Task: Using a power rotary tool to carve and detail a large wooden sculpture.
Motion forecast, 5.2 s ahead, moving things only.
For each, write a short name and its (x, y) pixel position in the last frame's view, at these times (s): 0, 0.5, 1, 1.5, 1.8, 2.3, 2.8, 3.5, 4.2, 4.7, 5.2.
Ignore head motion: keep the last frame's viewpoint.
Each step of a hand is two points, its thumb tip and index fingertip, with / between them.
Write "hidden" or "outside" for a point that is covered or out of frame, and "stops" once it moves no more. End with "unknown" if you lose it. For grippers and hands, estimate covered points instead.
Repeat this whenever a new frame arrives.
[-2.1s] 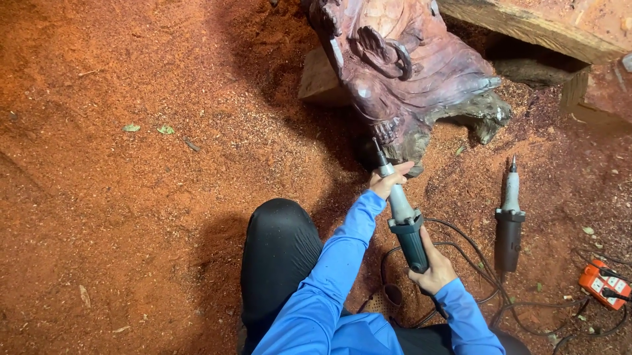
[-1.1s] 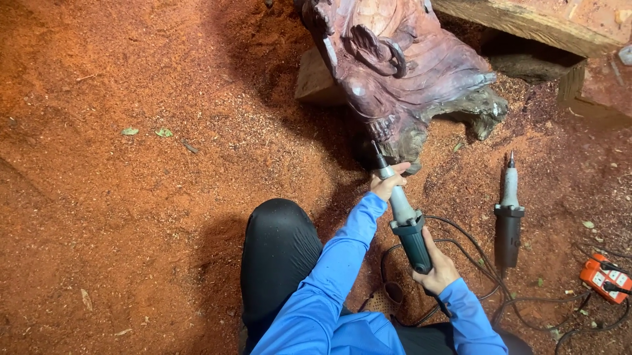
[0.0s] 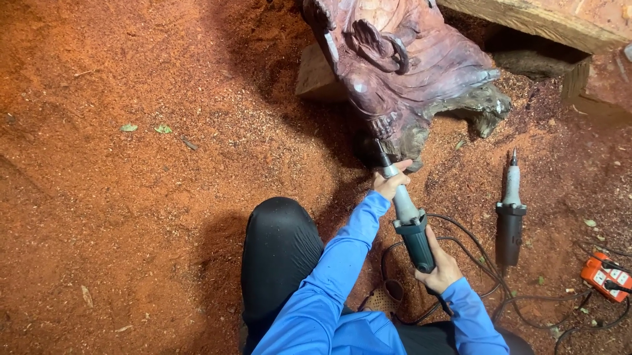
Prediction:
green and silver rotary grinder: (410, 221) (409, 221) (410, 221) (408, 221) (408, 221) (409, 221) (407, 220) (408, 218) (405, 212) (423, 211) (428, 207)
left hand: (405, 182)/(410, 163) (405, 182)/(409, 162) (406, 182)/(408, 161) (405, 182)/(408, 160) (404, 182)/(406, 161) (407, 180)/(407, 162) (406, 180)/(404, 162) (412, 175)/(403, 163) (415, 164)/(389, 159) (421, 152)/(396, 151) (416, 146)/(396, 150)
right hand: (420, 273)/(429, 226) (420, 273)/(429, 226) (419, 273)/(430, 226) (417, 272)/(429, 225) (417, 273)/(427, 226) (417, 273)/(429, 227) (413, 272)/(428, 226) (404, 268)/(425, 222) (402, 264)/(422, 216) (440, 288)/(450, 231) (460, 291)/(461, 231)

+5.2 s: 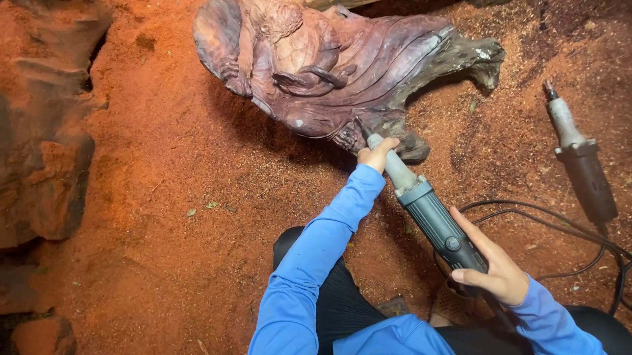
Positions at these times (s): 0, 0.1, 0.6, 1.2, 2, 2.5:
left hand: (391, 141)/(384, 150) (391, 142)/(384, 151) (385, 142)/(380, 151) (383, 143)/(369, 153) stops
right hand: (461, 279)/(451, 211) (463, 272)/(454, 210) (462, 265)/(450, 205) (464, 262)/(449, 203) (468, 262)/(451, 205) (471, 262)/(453, 206)

